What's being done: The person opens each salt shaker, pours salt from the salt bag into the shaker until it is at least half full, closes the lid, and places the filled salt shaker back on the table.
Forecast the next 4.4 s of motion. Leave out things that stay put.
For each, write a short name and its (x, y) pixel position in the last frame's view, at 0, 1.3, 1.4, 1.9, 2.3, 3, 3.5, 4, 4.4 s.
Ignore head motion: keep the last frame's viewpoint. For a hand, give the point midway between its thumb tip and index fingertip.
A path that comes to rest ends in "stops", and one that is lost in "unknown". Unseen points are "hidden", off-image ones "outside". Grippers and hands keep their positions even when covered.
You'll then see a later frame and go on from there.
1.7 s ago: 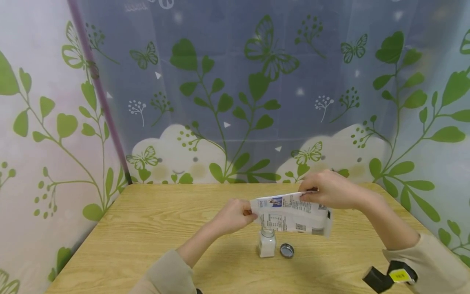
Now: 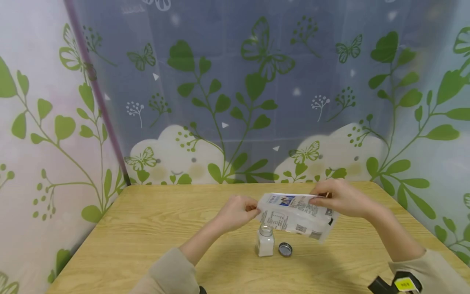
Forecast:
white printed salt bag: (296, 216) (301, 219) (301, 220) (304, 222) (304, 224) stops
left hand: (259, 209) (266, 206) (267, 206) (272, 206) (275, 205) (274, 200) (273, 196) (276, 194) (278, 194)
right hand: (306, 201) (313, 207) (314, 209) (316, 211) (315, 213) (314, 212) (310, 212) (309, 214) (308, 216)

